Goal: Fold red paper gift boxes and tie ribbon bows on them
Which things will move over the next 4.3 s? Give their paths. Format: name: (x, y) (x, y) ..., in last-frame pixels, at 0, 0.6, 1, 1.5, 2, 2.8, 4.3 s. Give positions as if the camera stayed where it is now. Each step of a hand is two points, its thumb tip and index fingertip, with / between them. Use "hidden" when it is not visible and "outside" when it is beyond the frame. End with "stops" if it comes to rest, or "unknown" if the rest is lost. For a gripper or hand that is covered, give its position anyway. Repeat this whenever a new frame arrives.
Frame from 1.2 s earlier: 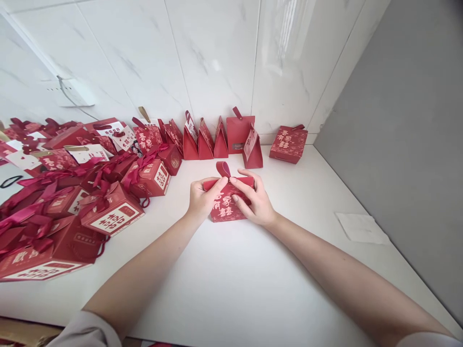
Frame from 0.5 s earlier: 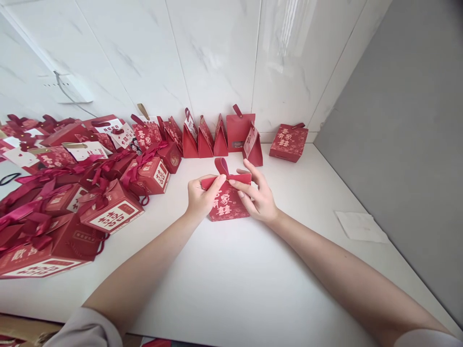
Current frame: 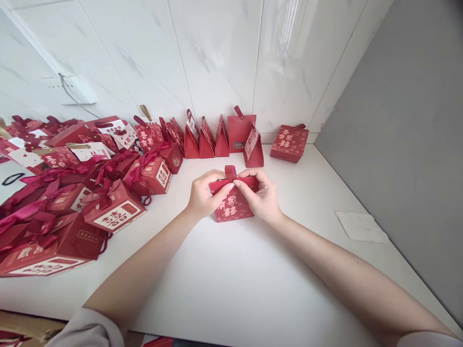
red floral gift box with cream characters: (234, 200) (232, 197) (235, 203) (234, 196) (228, 184) (224, 182) (223, 179)
left hand: (232, 186)/(231, 183) (232, 183)/(231, 171) (240, 189)/(235, 188) (229, 183)/(225, 178) (211, 179)/(222, 175) (209, 173)/(216, 177) (206, 171)/(215, 170)
right hand: (237, 182)/(240, 178) (240, 177)/(237, 175) (234, 179)/(236, 182) (239, 186)/(240, 175) (245, 186)/(237, 179) (248, 186)/(243, 168) (237, 201)/(233, 178)

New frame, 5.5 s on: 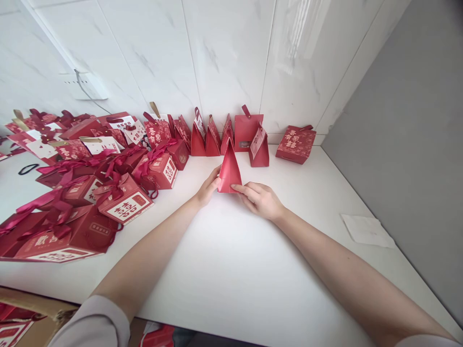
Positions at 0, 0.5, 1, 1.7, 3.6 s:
left hand: (221, 177)/(229, 167) (220, 175)/(228, 167) (219, 173)/(229, 169) (208, 176)/(209, 167) unknown
right hand: (244, 195)/(233, 186) (248, 189)/(241, 183) (248, 189)/(242, 189) (249, 181)/(253, 169) (249, 192)/(248, 193)

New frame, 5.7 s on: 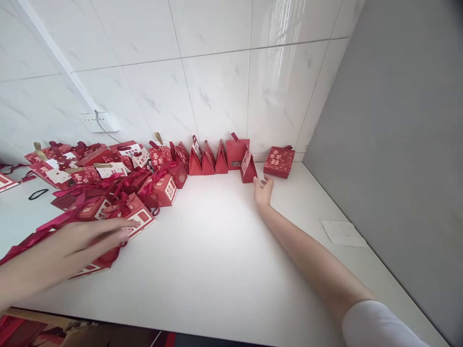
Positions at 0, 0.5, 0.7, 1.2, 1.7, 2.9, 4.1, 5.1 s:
red gift box with pink wedding picture: (248, 167) (251, 164) (231, 178) (235, 192) (230, 194) (236, 184) stops
left hand: (144, 236)/(153, 227) (240, 201)/(237, 188) (225, 191)/(220, 181) (228, 195)/(231, 188) (217, 184)/(224, 184) (223, 186)/(231, 183) (223, 187)/(231, 185) (224, 187)/(230, 188)
right hand: (255, 177)/(263, 173) (246, 174)/(262, 167) (245, 183)/(243, 178) (246, 199)/(239, 189) (240, 201)/(237, 190) (249, 185)/(243, 184) (253, 185)/(244, 186) (252, 186)/(245, 187)

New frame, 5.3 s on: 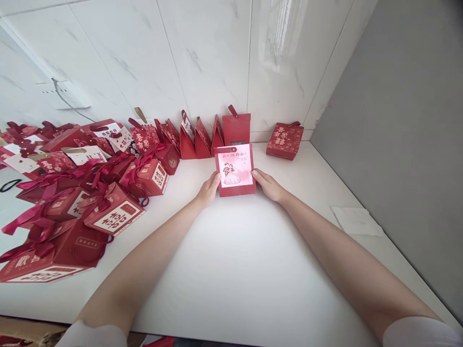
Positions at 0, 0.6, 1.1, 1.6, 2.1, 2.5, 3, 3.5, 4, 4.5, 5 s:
red gift box with pink wedding picture: (235, 170) (235, 170) (228, 178) (229, 174) (229, 174) (230, 174) (229, 174) (229, 173) (237, 174) (230, 179) (228, 180)
left hand: (220, 174)/(227, 174) (220, 174)/(228, 171) (216, 173)/(203, 151) (214, 171)/(221, 168) (216, 171)/(222, 169) (216, 171)/(222, 170) (216, 172)/(222, 171) (219, 176)/(216, 164) (230, 185)/(230, 183) (223, 182)/(224, 182) (223, 181)/(219, 169)
right hand: (253, 171)/(244, 172) (253, 171)/(244, 172) (245, 182)/(241, 181) (246, 179)/(242, 181) (247, 179)/(242, 181) (247, 179)/(242, 180) (247, 179)/(242, 180) (245, 181)/(242, 184) (240, 190)/(245, 192) (239, 197)/(245, 203) (237, 196)/(240, 203)

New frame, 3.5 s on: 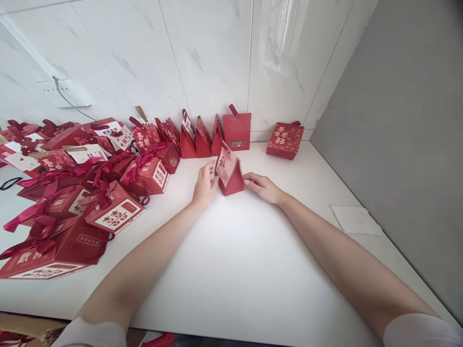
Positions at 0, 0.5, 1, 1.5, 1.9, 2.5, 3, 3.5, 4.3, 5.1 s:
left hand: (220, 175)/(217, 163) (230, 184)/(230, 182) (223, 181)/(224, 181) (223, 180)/(219, 168) (226, 182)/(227, 163) (225, 181)/(229, 162) (223, 178)/(228, 163) (221, 175)/(228, 163) (224, 177)/(228, 162) (229, 184)/(219, 159)
right hand: (246, 180)/(242, 183) (240, 189)/(245, 191) (239, 195)/(245, 202) (237, 195)/(240, 202) (238, 196)/(240, 202) (238, 195)/(242, 201) (237, 195)/(241, 201) (237, 195)/(241, 201) (237, 195)/(241, 201) (245, 188)/(250, 194)

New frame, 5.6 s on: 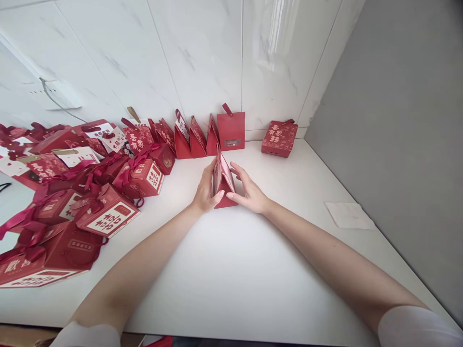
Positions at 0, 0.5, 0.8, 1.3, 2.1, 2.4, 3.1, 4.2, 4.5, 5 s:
red gift box with pink wedding picture: (224, 180) (227, 181) (231, 178) (230, 171) (230, 174) (229, 169) (231, 174) (239, 178) (236, 180) (237, 180)
left hand: (225, 192)/(216, 160) (222, 179)/(218, 161) (225, 178)/(225, 164) (226, 178)/(232, 170) (223, 181)/(225, 169) (213, 172)/(213, 166) (214, 172)/(220, 168) (222, 193)/(215, 162) (234, 197)/(221, 163) (235, 200)/(220, 162)
right hand: (228, 196)/(231, 165) (228, 188)/(234, 162) (234, 177)/(234, 162) (236, 176)/(231, 168) (239, 192)/(231, 167) (240, 177)/(242, 172) (247, 167)/(242, 169) (248, 172)/(243, 169) stops

